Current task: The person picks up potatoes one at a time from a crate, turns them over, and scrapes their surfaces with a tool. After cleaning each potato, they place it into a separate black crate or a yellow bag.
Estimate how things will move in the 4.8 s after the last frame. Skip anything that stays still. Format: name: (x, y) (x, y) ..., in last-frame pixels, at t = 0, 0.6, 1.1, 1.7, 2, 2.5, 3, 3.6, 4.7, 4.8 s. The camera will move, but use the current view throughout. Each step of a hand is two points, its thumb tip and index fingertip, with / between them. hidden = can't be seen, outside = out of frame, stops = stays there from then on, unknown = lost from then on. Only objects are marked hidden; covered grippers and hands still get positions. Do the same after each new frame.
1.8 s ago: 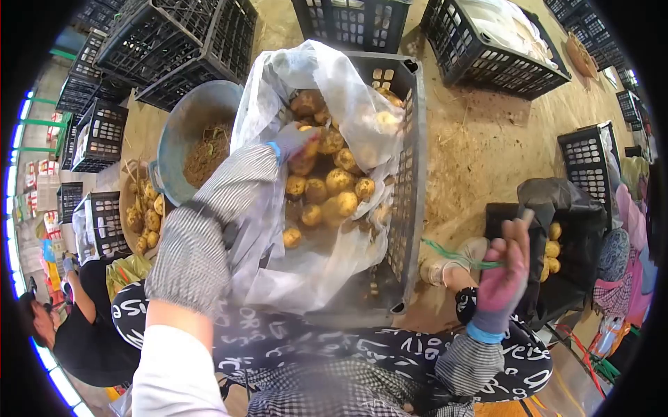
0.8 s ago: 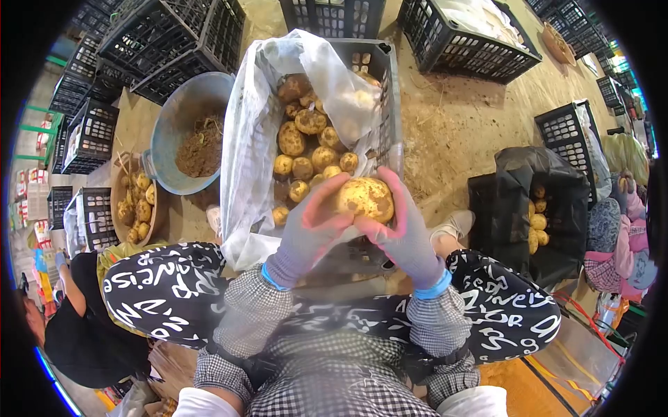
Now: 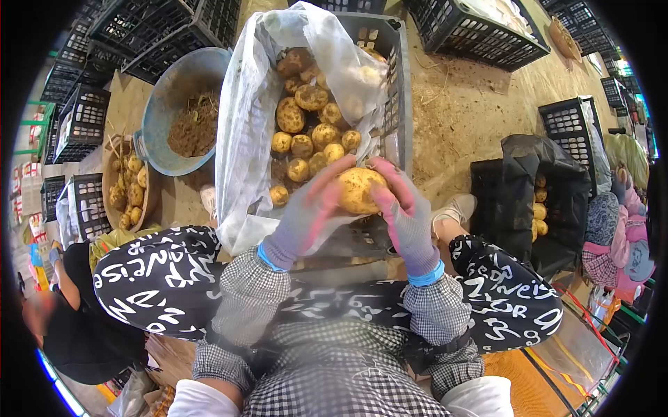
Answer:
round yellow potato: (360, 191) (369, 200) (447, 174) hidden hidden hidden hidden hidden hidden hidden
large oblong potato: (290, 115) (290, 115) (290, 115) (302, 130) (369, 157) (363, 205) (360, 199) (374, 182) (46, 203) (40, 218)
small knife with green cord: hidden (394, 164) (448, 153) (502, 144) (470, 148) (388, 161) hidden hidden (336, 141) (339, 138)
left hand: (354, 202)/(352, 164) (362, 205)/(362, 169) (352, 139)/(345, 127) (306, 116)/(310, 116) (362, 157)/(365, 128) (349, 167)/(350, 159) (338, 176)/(353, 173) (324, 164)/(322, 141) (68, 226)/(51, 181) (58, 234)/(38, 203)
right hand: (377, 187)/(369, 168) (392, 185)/(383, 174) (467, 176)/(454, 163) (495, 163)/(492, 145) (370, 187)/(398, 143) (383, 227)/(373, 167) (386, 175)/(384, 161) (403, 171)/(388, 159) (345, 160)/(339, 140) (350, 160)/(344, 141)

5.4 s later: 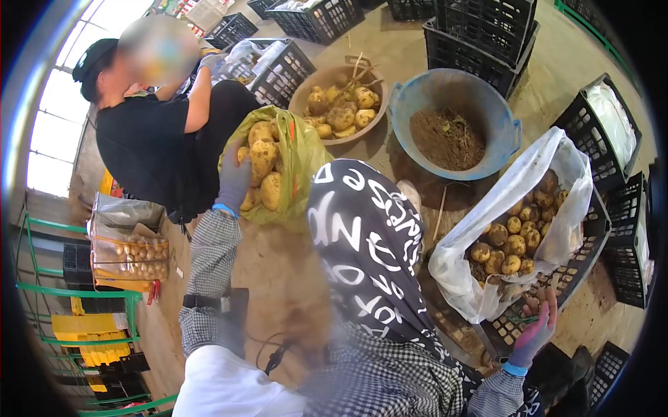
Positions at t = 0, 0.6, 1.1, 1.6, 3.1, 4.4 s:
small knife with green cord: (552, 286) hidden hidden hidden (585, 355) hidden
white plastic crate liner: (511, 227) (516, 230) (505, 232) (525, 243) (529, 251) (529, 251)
left hand: (248, 156)/(240, 139) (528, 285)/(520, 271) (512, 326)/(522, 318) (508, 347)/(516, 343) (551, 272)/(552, 262) (539, 302)/(543, 298)
right hand: (548, 303)/(550, 289) (549, 298)/(554, 283) (549, 250)/(547, 238) (607, 269)/(605, 263) (568, 375)/(575, 362) (546, 319)/(549, 303)

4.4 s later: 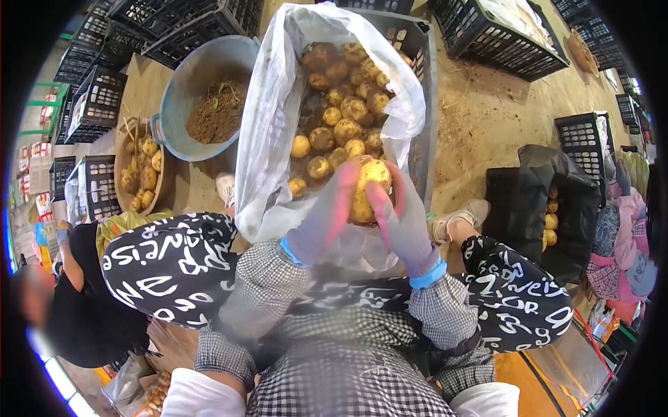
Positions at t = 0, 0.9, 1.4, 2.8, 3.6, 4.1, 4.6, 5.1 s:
oval dirt-patched potato: (369, 190) (357, 190) (355, 195) (357, 192) (361, 196) (366, 192) (393, 191) (450, 186)
small knife with green cord: hidden (380, 169) (369, 180) (386, 171) (365, 193) (415, 162) hidden hidden
left hand: (355, 176)/(370, 163) (330, 161)/(365, 165) (339, 162)/(371, 175) (375, 213)/(347, 157) (350, 177)/(370, 165) (351, 179)/(365, 164) (400, 228)/(384, 153) (375, 152)/(379, 130)
right hand: (377, 187)/(381, 163) (397, 190)/(393, 160) (372, 218)/(365, 192) (398, 200)/(397, 169) (388, 213)/(387, 182) (416, 194)/(411, 168) (415, 214)/(402, 167) (474, 191)/(460, 167)

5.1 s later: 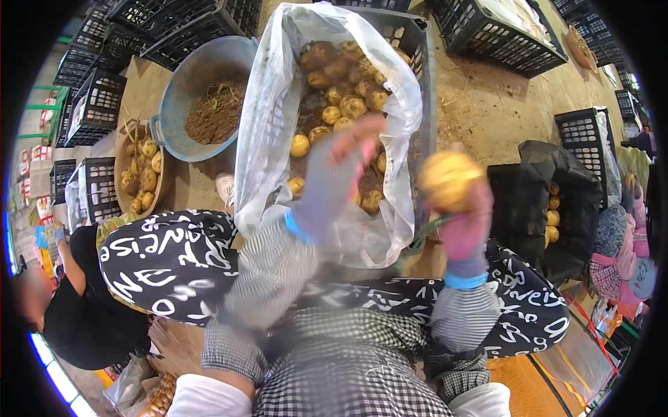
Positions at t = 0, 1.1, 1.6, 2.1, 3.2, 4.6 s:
yellow potato: hidden (416, 178) (457, 177) hidden hidden hidden
small oval yellow potato: hidden hidden hidden hidden (391, 188) (389, 169)
small knife with green cord: hidden (450, 156) hidden hidden hidden (423, 156)
left hand: (372, 147)/(377, 125) (431, 203)/(424, 139) (380, 125)/(374, 115) (333, 186)/(325, 165) (413, 204)/(387, 163) (387, 169)/(391, 151)
right hand: (475, 185)/(460, 162) (417, 202)/(442, 155) (461, 184)/(458, 160) (535, 190)/(531, 170) (379, 223)/(399, 163) (423, 175)/(406, 160)

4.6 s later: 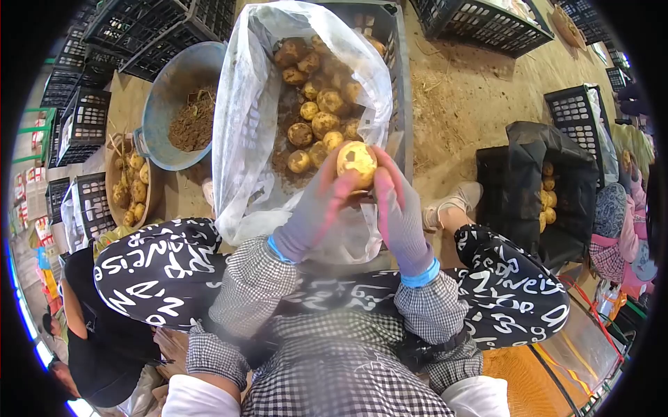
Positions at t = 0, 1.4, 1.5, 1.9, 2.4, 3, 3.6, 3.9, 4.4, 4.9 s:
small oval yellow potato: (356, 165) (350, 174) (349, 174) (380, 172) (476, 181) hidden hidden hidden hidden hidden
smooth yellow potato: hidden hidden hidden hidden hidden (342, 144) (351, 171) (342, 161) (349, 163) (553, 186)
small knife with green cord: (392, 147) (386, 155) (389, 155) (393, 142) (459, 164) (401, 142) (395, 142) (415, 136) (402, 145) (536, 180)
left hand: (349, 166)/(358, 145) (360, 187)/(349, 148) (361, 191)/(353, 153) (342, 165)/(350, 147) (336, 183)/(321, 178) (351, 173)/(342, 124) (346, 185)/(342, 142) (341, 186)/(333, 136) (348, 189)/(343, 137) (328, 125)/(316, 118)
right hand: (393, 168)/(376, 153) (360, 192)/(373, 154) (346, 207)/(365, 156) (394, 180)/(379, 149) (499, 170)/(483, 158) (407, 170)/(403, 146) (355, 200)/(373, 145) (381, 174)/(394, 136) (395, 173)/(392, 151) (557, 205)/(543, 175)

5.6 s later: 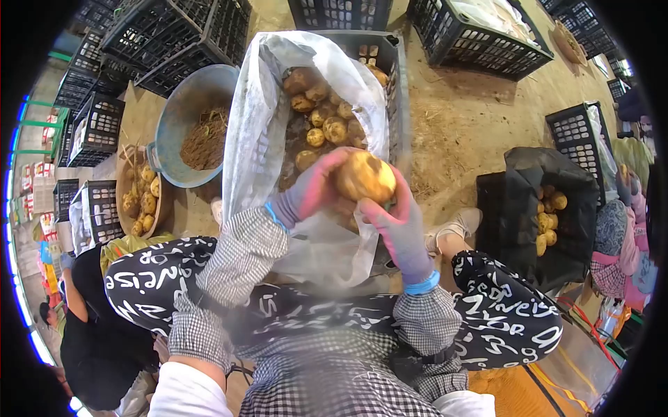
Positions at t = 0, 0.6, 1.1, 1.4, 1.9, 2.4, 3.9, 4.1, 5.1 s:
plump muddy potato: (365, 179) (362, 212) (350, 211) (349, 206) (342, 201) (343, 200) (346, 204) (349, 203) hidden
small knife with green cord: hidden hidden hidden hidden (390, 182) (353, 196) (389, 178) (400, 173) (539, 204)
left hand: (347, 149)/(366, 152) (342, 194)/(352, 190) (341, 210)/(337, 176) (353, 226)/(340, 173) (340, 219)/(329, 175) (350, 222)/(329, 175) (335, 199)/(333, 164) (336, 204)/(333, 165) (334, 193)/(334, 171)
right hand: (372, 198)/(387, 166) (353, 229)/(377, 190) (345, 234)/(365, 183) (353, 233)/(372, 177) (383, 210)/(389, 174) (368, 211)/(371, 184) (353, 226)/(369, 180) (355, 231)/(369, 180) (541, 217)/(543, 201)

